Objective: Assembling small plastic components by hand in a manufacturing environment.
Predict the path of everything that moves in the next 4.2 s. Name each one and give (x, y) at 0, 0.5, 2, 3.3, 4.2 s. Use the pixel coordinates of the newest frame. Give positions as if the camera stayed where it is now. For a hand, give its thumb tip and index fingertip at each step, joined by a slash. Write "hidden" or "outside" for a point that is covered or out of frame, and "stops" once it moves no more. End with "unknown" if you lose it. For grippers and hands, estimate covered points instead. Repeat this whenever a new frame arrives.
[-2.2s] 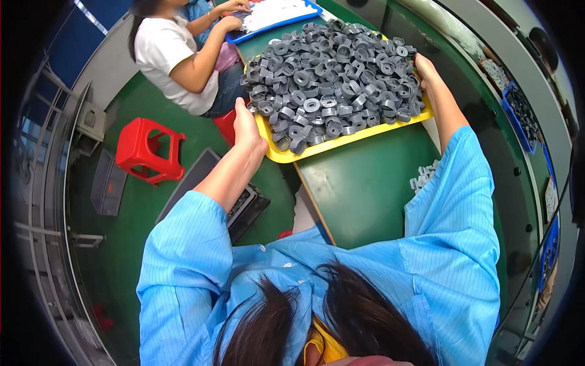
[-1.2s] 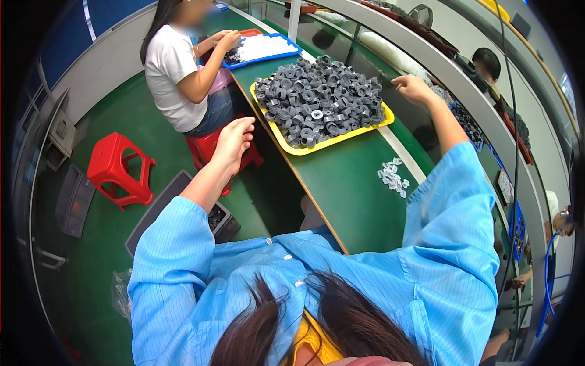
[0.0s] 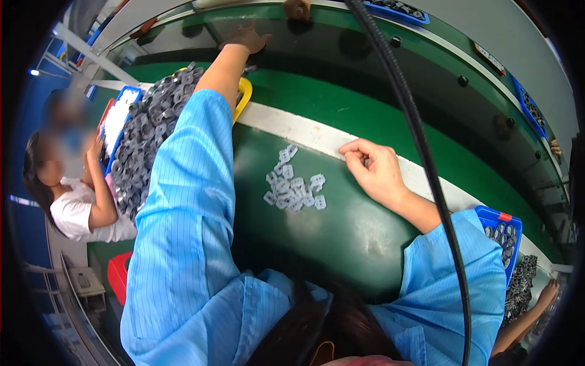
gray oval plastic housing: (250, 69) hidden (261, 124) (268, 123) (269, 137)
small translucent white insert: (291, 150) (291, 150) (284, 146) (255, 144) (256, 149)
left hand: (267, 37)/(250, 20) (284, 68)/(281, 58) (267, 127)/(270, 110) (262, 119)/(284, 126) (269, 123)/(291, 126)
right hand: (349, 155)/(344, 152) (350, 141)/(346, 138) (306, 141)/(295, 135) (280, 122)/(280, 124) (280, 128)/(284, 117)

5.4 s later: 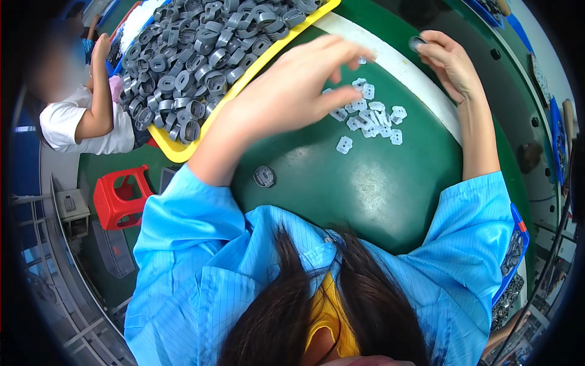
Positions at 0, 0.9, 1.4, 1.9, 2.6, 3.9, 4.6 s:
gray oval plastic housing: (417, 43) (522, 182) stops
gray oval plastic housing: (264, 176) (353, 32) (364, 45) (363, 32) (368, 42) (407, 47) (473, 89)
small translucent white insert: hidden hidden (372, 60) (372, 60) (370, 41) hidden hidden
left hand: (352, 101)/(370, 58) (346, 20)/(359, 19) (362, 49)/(355, 43) (379, 37)/(375, 28) (373, 57)/(362, 34) (317, 16)/outside (351, 39)/(363, 17)
right hand: (419, 47)/(416, 38) (369, 62)/(363, 52) (384, 42)/(383, 45) (403, 50)/(404, 48) (374, 42)/(376, 42) (410, 48)/(402, 36) (394, 61)/(397, 56)

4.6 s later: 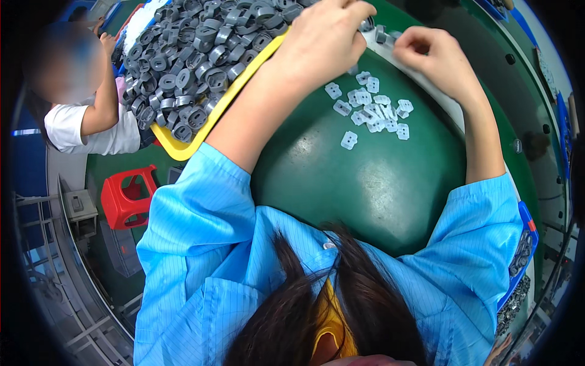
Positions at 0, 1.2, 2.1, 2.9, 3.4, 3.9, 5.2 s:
gray oval plastic housing: (380, 35) (380, 35) (376, 21) (368, 32) (374, 37) (379, 40) (424, 47)
small translucent white insert: hidden (370, 68) (370, 68) (393, 39) (374, 36) (378, 38) hidden
left hand: (355, 33)/(366, 11) (322, 71)/(335, 51) (374, 25)/(371, 6) (379, 52)/(371, 23) (379, 47)/(366, 27) (384, 48)/(376, 27) (382, 61)/(376, 38)
right hand: (400, 55)/(403, 50) (476, 51)/(480, 44) (395, 53)/(401, 44) (398, 46)/(397, 40) (381, 40)/(379, 38) (390, 44)/(394, 39) (422, 45)/(413, 38)

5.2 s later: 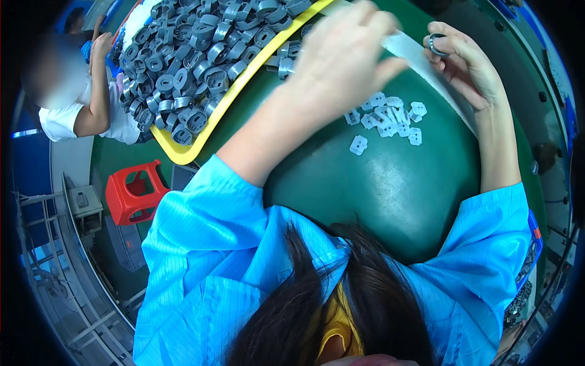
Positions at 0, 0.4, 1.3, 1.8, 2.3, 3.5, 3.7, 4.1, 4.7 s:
gray oval plastic housing: (436, 44) (466, 66) (521, 128) stops
gray oval plastic housing: hidden hidden (390, 39) (403, 51) (404, 39) hidden hidden (515, 137) (515, 137)
gray oval plastic housing: hidden hidden hidden hidden hidden (392, 43) (399, 39) (397, 39) (409, 53)
gray oval plastic housing: hidden hidden hidden hidden hidden (369, 42) (381, 45) (380, 46) (384, 51)
small translucent white insert: hidden (373, 73) (390, 39) (400, 48) hidden hidden hidden hidden hidden
small translucent white insert: hidden hidden hidden hidden hidden (406, 34) (396, 36) (397, 36) (407, 51)
left hand: (392, 58)/(385, 33) (343, 51)/(330, 46) (397, 54)/(392, 31) (401, 63)/(407, 34) (405, 57)/(418, 26) (391, 61)/(389, 36) (403, 48)/(386, 29) (401, 47)/(389, 27) (409, 63)/(407, 38)
right hand: (434, 42)/(424, 33) (407, 46)/(414, 42) (397, 40)/(396, 38) (398, 44)/(395, 49) (406, 39)/(396, 28) (412, 41)/(411, 45) (400, 45)/(403, 46) (402, 40)/(400, 32) (412, 55)/(403, 46)

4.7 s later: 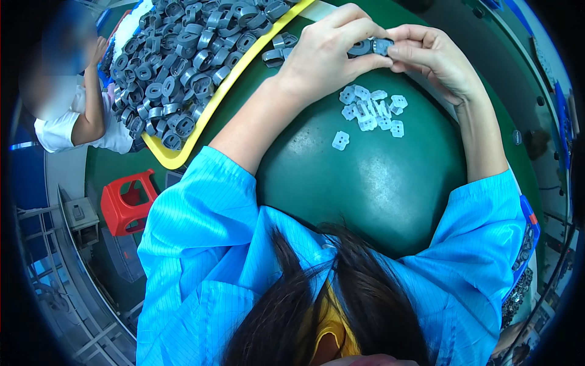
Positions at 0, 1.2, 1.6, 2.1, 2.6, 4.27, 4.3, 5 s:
gray oval plastic housing: (383, 47) (498, 114) stops
gray oval plastic housing: (360, 47) (356, 36) (363, 37) (371, 42) (389, 53) (413, 38) (413, 39) hidden
small translucent white insert: (399, 102) (396, 99) (375, 31) (372, 40) hidden hidden hidden hidden
small translucent white insert: hidden hidden (394, 101) (394, 101) (394, 101) (394, 101) (394, 101) (387, 56)
left hand: (385, 57)/(382, 33) (359, 43)/(360, 18) (370, 49)/outside (379, 48)/outside (378, 59)/(410, 28) (365, 53)/(403, 20) (353, 52)/(395, 25) (358, 45)/(362, 19)
right hand: (388, 49)/(380, 41) (402, 84)/(418, 86) (385, 31)/(384, 31) (380, 33)/(379, 28) (389, 55)/(387, 45) (413, 36)/(406, 27) (413, 35)/(410, 28) (391, 66)/(387, 64)

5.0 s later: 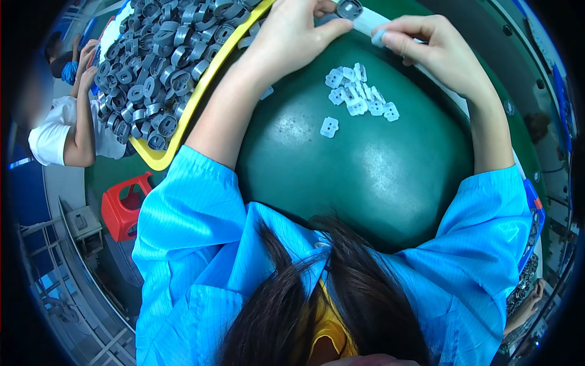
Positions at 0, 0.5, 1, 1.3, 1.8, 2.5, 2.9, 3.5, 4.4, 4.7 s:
gray oval plastic housing: (348, 8) (368, 19) (391, 30) (390, 28) (412, 17) hidden hidden hidden hidden (494, 90)
gray oval plastic housing: hidden (353, 33) (371, 35) (363, 26) (364, 26) (371, 24) (369, 21) (378, 30) (417, 20) hidden
small translucent white insert: (378, 38) (371, 19) (390, 29) hidden hidden hidden hidden hidden hidden hidden
small translucent white insert: hidden hidden hidden hidden hidden (387, 27) (371, 20) hidden hidden hidden
left hand: (347, 27)/(349, 0) (375, 37)/(365, 10) (384, 46)/(392, 15) (364, 42)/(370, 15) (368, 43)/(365, 18) (378, 41)/(375, 19) (377, 32)/(366, 15) (379, 36)/(379, 15) (302, 37)/(341, 19) (270, 46)/(291, 26)
right hand: (383, 48)/(379, 46) (379, 29)/(381, 24) (397, 27)/(390, 24) (385, 35)/(383, 20) (416, 18)/(418, 15) (392, 26)/(386, 21) (378, 20)/(376, 19) (383, 29)/(378, 24) (419, 20)/(413, 10) (403, 23)/(400, 10)

